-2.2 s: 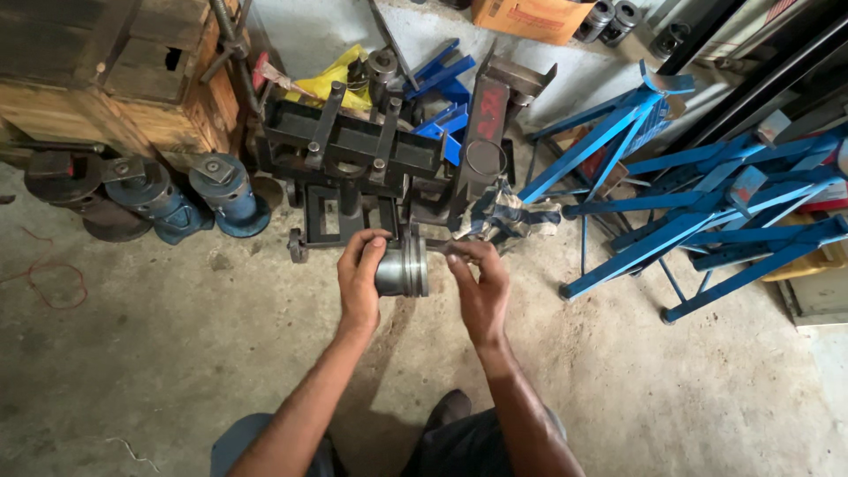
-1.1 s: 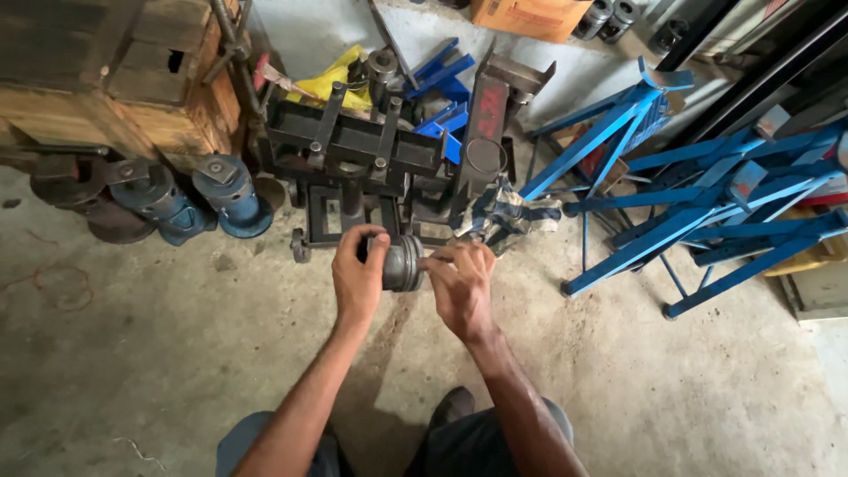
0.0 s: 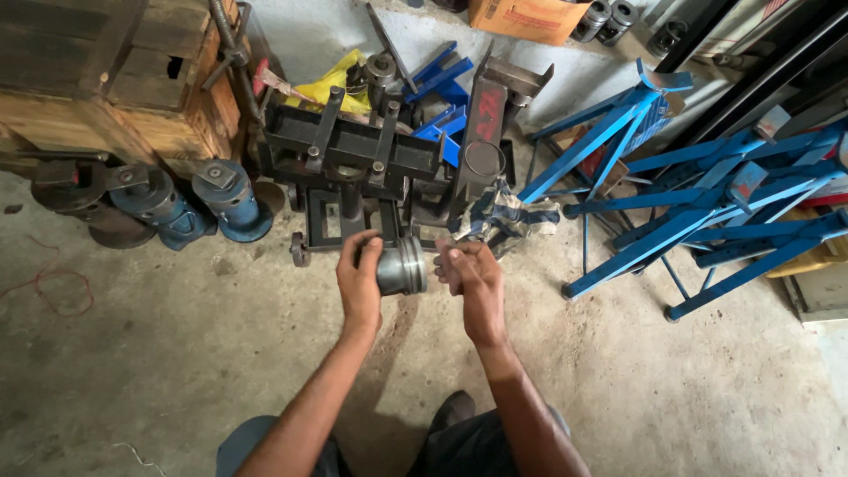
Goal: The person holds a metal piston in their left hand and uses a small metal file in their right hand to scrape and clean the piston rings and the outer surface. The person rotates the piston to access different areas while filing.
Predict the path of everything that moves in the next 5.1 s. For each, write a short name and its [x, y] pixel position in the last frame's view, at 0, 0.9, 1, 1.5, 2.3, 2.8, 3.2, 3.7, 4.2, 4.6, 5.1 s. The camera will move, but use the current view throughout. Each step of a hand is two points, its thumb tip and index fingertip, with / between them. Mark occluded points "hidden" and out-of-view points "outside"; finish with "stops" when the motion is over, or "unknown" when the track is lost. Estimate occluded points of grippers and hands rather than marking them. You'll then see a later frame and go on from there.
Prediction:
small flat file: [449, 265] [444, 247] [447, 244] [442, 245] [424, 251] [425, 251] [433, 252] [436, 258] [427, 252] stops
left hand: [376, 240]/[378, 232] [362, 241]/[377, 242] [361, 241]/[377, 243] [357, 244]/[377, 246] [365, 248]/[374, 250] [365, 247]/[374, 254] [365, 248]/[372, 254] [368, 249]/[372, 253] stops
right hand: [456, 252]/[451, 250] [451, 259]/[450, 235] [452, 256]/[447, 230] [452, 259]/[448, 243] [420, 266]/[428, 252] [424, 265]/[424, 252] [428, 262]/[426, 255] [431, 266]/[430, 267] [422, 264]/[425, 249] [418, 265]/[420, 248] [424, 263]/[422, 256]

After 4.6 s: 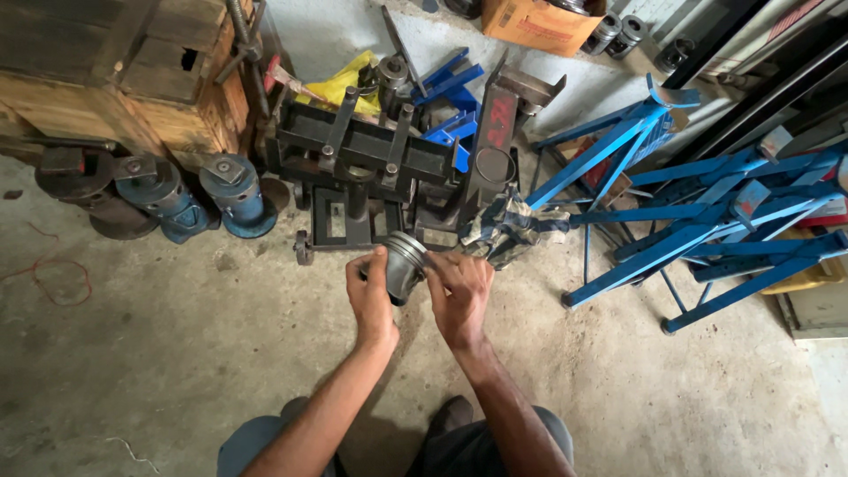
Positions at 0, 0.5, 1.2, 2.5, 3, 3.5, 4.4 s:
small flat file: [435, 258] [438, 261] [442, 260] [445, 258] [444, 262] [446, 266] [449, 271]
left hand: [376, 250]/[377, 257] [380, 251]/[380, 257] [387, 253]/[383, 256] [378, 245]/[380, 250] [379, 246]/[381, 251] [394, 251]/[386, 250] [409, 254]/[392, 247]
right hand: [427, 270]/[430, 253] [433, 268]/[432, 260] [437, 267]/[436, 259] [443, 263]/[444, 256] [437, 267]/[439, 259] [437, 267]/[442, 260] [436, 266]/[443, 265]

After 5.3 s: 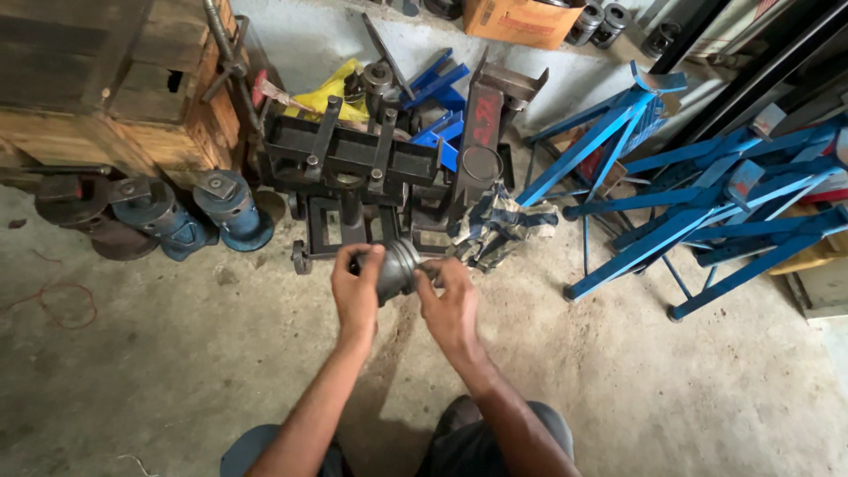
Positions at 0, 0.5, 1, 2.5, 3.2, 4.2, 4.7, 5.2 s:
silver metal piston: [391, 269] [389, 263] [401, 262] [400, 257] [397, 259] [407, 262] stops
small flat file: [429, 272] [433, 275] [442, 264] [451, 263] [444, 267] [448, 265] stops
left hand: [379, 252]/[374, 252] [358, 245]/[373, 246] [410, 265]/[387, 247] [412, 264]/[385, 246] [408, 259]/[381, 245] [426, 276]/[392, 247] stops
right hand: [419, 272]/[425, 267] [423, 275]/[426, 267] [436, 266]/[440, 257] [443, 265]/[451, 259] [436, 269]/[444, 264] [440, 268]/[444, 264] [441, 265]/[445, 261] [439, 261]/[445, 257]

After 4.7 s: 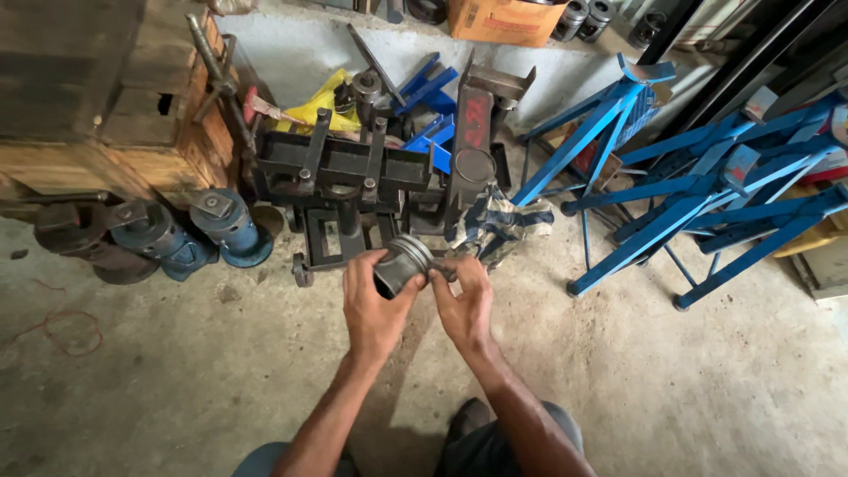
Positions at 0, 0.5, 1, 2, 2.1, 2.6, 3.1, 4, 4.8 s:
silver metal piston: [403, 266] [403, 271] [391, 264] [395, 276] [394, 273] [391, 276] [388, 273] [374, 269] [387, 277]
small flat file: [445, 270] [443, 269] [434, 266] [433, 269] [432, 272] [428, 275] [432, 271] [435, 282] [429, 268]
left hand: [421, 282]/[387, 255] [423, 283]/[389, 255] [405, 271]/[371, 252] [400, 270]/[383, 263] [383, 263]/[375, 260] [364, 262]/[372, 264] [349, 262]/[393, 258] [342, 265]/[389, 250] [350, 268]/[395, 257]
right hand: [437, 273]/[440, 268] [434, 269]/[439, 265] [423, 270]/[430, 264] [425, 270]/[430, 264] [421, 274]/[428, 268] [419, 277]/[423, 271] [428, 274]/[430, 266] [445, 258]/[437, 255] [426, 274]/[428, 261]

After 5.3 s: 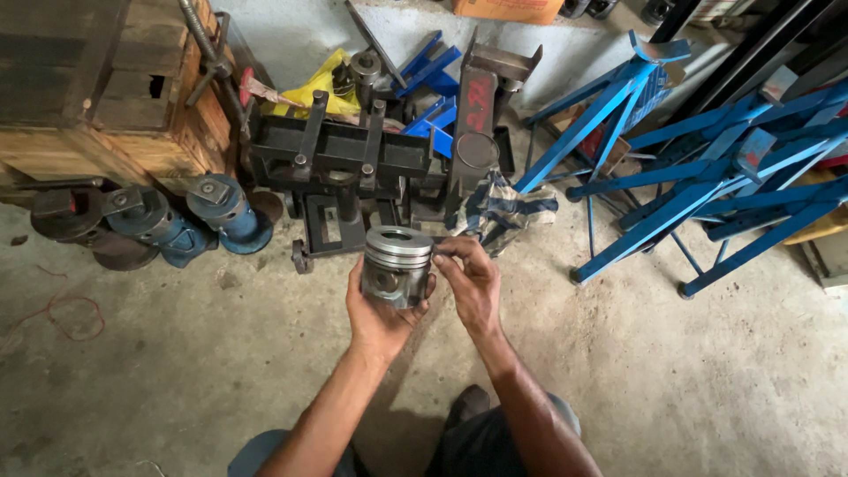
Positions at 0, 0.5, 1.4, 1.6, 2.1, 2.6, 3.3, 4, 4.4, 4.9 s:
left hand: [359, 257]/[408, 249] [359, 257]/[407, 250] [357, 255]/[407, 248] [358, 255]/[408, 248] [355, 254]/[404, 246] [354, 251]/[403, 246] [366, 249]/[410, 250] [395, 256]/[402, 248] [390, 252]/[403, 249] [410, 258]/[403, 249]

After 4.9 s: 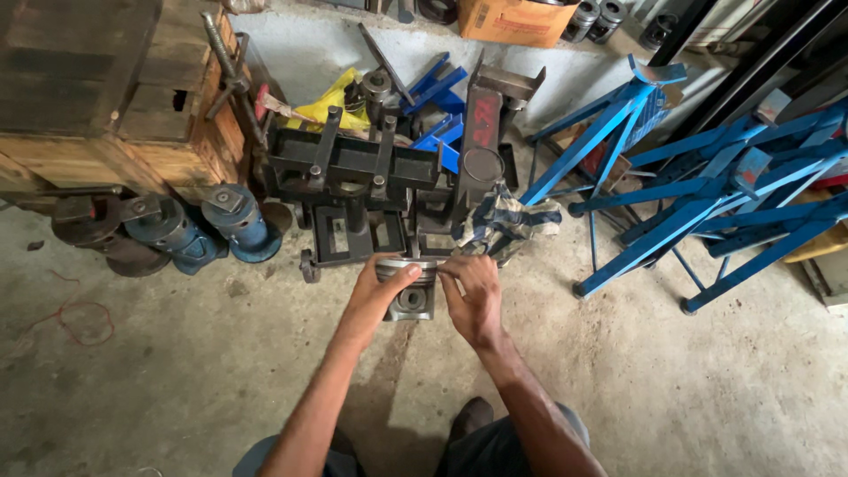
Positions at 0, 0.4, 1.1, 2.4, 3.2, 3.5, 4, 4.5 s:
left hand: [415, 268]/[407, 260] [416, 268]/[408, 267] [384, 259]/[407, 261] [385, 257]/[404, 251] [383, 258]/[412, 254] [381, 254]/[412, 258] [397, 260]/[403, 253] [370, 251]/[415, 252]

